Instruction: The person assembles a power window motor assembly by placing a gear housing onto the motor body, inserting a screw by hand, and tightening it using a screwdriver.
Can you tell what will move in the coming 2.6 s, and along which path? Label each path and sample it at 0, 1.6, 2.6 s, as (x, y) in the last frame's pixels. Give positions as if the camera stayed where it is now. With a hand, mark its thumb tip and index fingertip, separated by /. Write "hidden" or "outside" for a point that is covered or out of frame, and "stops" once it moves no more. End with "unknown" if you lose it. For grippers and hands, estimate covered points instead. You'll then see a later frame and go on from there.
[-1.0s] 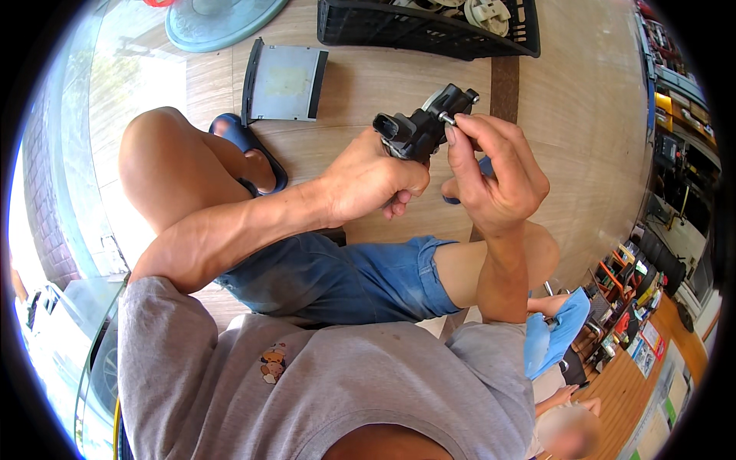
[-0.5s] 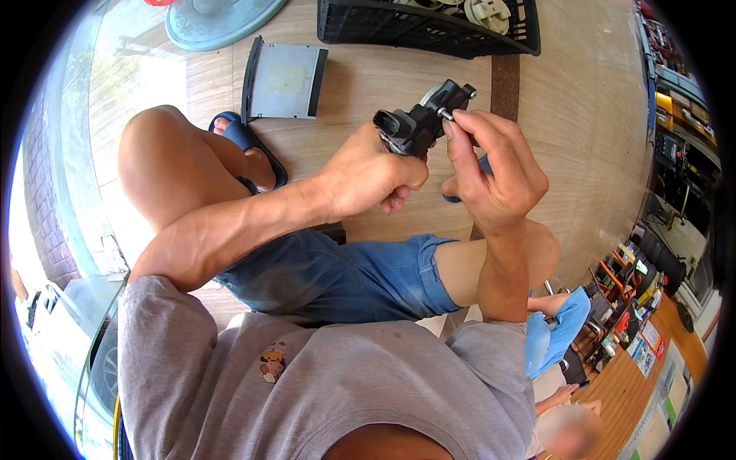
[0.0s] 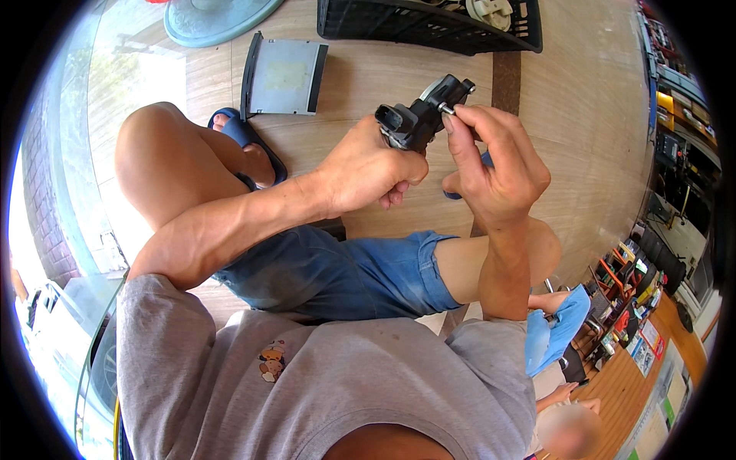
right hand: (454, 119)/(462, 107) (439, 116)/(458, 112) (447, 119)/(459, 109)

